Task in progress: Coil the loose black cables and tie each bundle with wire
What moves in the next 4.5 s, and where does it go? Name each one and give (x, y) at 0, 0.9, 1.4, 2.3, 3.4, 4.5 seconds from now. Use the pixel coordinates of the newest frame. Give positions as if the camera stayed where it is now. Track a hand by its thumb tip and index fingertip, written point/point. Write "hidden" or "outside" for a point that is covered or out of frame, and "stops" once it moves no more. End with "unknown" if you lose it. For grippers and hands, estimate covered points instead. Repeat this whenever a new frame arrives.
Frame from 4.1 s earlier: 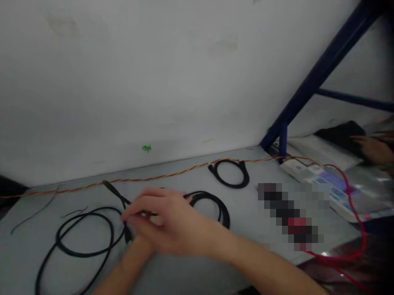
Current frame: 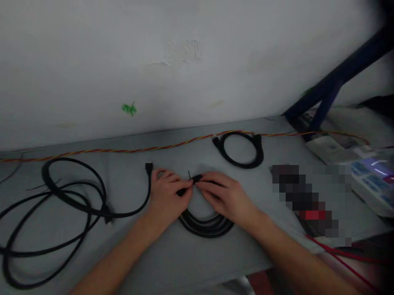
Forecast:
left hand: (191, 184)/(195, 186) (183, 170)/(192, 171) (181, 174)/(193, 174) (189, 178)/(186, 169) (187, 180)/(192, 176) (191, 179)/(189, 181)
right hand: (203, 191)/(196, 188) (198, 186)/(191, 182) (197, 185)/(192, 184) (195, 182)/(190, 181) (196, 180)/(190, 181) (203, 173)/(195, 173)

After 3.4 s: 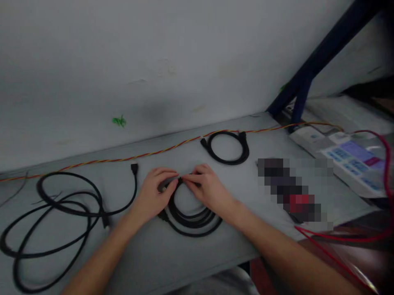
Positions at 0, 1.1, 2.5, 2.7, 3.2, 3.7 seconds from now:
right hand: (185, 182)/(180, 182) (191, 174)/(184, 174) (203, 183)/(200, 178) (202, 183)/(200, 176) stops

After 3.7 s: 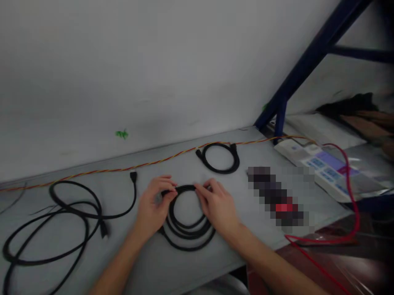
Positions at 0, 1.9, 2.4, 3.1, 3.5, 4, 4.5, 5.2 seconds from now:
large coiled black cable: (188, 216) (190, 219) (189, 218) (191, 217) (192, 219) (194, 222) (194, 222) (190, 222)
short black wire tie: (41, 211) (10, 216) hidden hidden hidden (198, 191) (195, 196) (192, 202)
left hand: (173, 189)/(175, 191) (13, 216)/(17, 218) (160, 206)/(168, 207) (159, 254)/(175, 233) (160, 233)/(173, 225) (189, 195)/(196, 195) (189, 201)/(198, 194) (180, 198)/(182, 196)
right hand: (200, 191)/(194, 184) (196, 196)/(194, 187) (199, 193)/(193, 185) (201, 198)/(197, 189) (202, 199)/(196, 191) (203, 199)/(197, 191) (204, 199)/(200, 195) (204, 202)/(203, 206)

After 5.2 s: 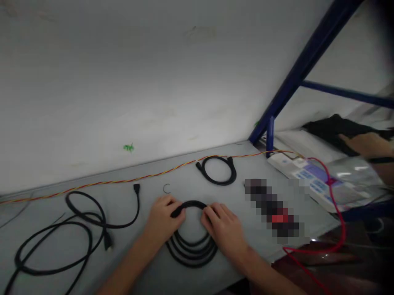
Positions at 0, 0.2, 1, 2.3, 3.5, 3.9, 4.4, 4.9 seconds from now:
short black wire tie: (194, 213) (193, 215) (184, 206) (185, 205) (187, 203) stops
left hand: (183, 209)/(185, 207) (183, 210)/(185, 207) (184, 211)/(186, 208) (184, 211)/(187, 213) (184, 200)/(185, 202) (185, 201)/(185, 203) (186, 209)/(188, 202) (187, 208)/(190, 207)
right hand: (206, 213)/(205, 217) (201, 219)/(200, 220) (191, 214)/(190, 216) (188, 200)/(188, 191) (193, 211)/(187, 206) (192, 210)/(187, 207) stops

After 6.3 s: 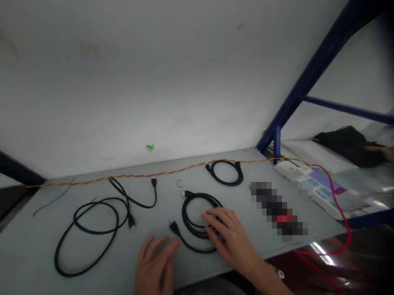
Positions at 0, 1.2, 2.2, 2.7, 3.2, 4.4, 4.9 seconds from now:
short black wire tie: (92, 201) (92, 201) (92, 201) (86, 204) (79, 196) hidden (172, 198)
left hand: (171, 260)/(179, 243) (186, 220)/(188, 211) (168, 237)/(176, 225) (79, 208)/(78, 206) (79, 198)/(76, 203) (178, 182)/(176, 183) (215, 220)/(216, 225)
right hand: (210, 231)/(200, 222) (214, 243)/(203, 233) (214, 242)/(203, 239) (214, 244)/(203, 240) (214, 242)/(204, 239) (213, 240)/(204, 233) (217, 230)/(210, 225)

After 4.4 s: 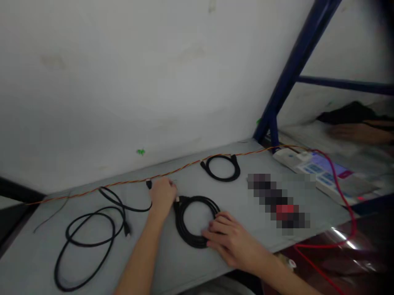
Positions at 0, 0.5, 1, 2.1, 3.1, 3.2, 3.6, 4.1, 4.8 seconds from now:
large coiled black cable: (198, 221) (200, 217) (199, 219) (207, 221) stops
short black wire tie: hidden hidden (206, 222) (205, 210) (202, 221) (201, 223) (198, 237) stops
left hand: (173, 184)/(171, 185) (208, 222)/(210, 226) (208, 222)/(211, 223) (190, 236)/(197, 237) (194, 232)/(196, 232) (193, 232)/(196, 232) (193, 231)/(195, 234) (194, 233)/(198, 236) (194, 234)/(199, 234)
right hand: (209, 242)/(199, 236) (212, 231)/(205, 226) (216, 232)/(209, 231) (213, 212)/(208, 215) (207, 215)/(208, 222) (207, 216)/(208, 221) (203, 229)/(207, 236) (202, 230)/(205, 235) (202, 241)/(201, 241)

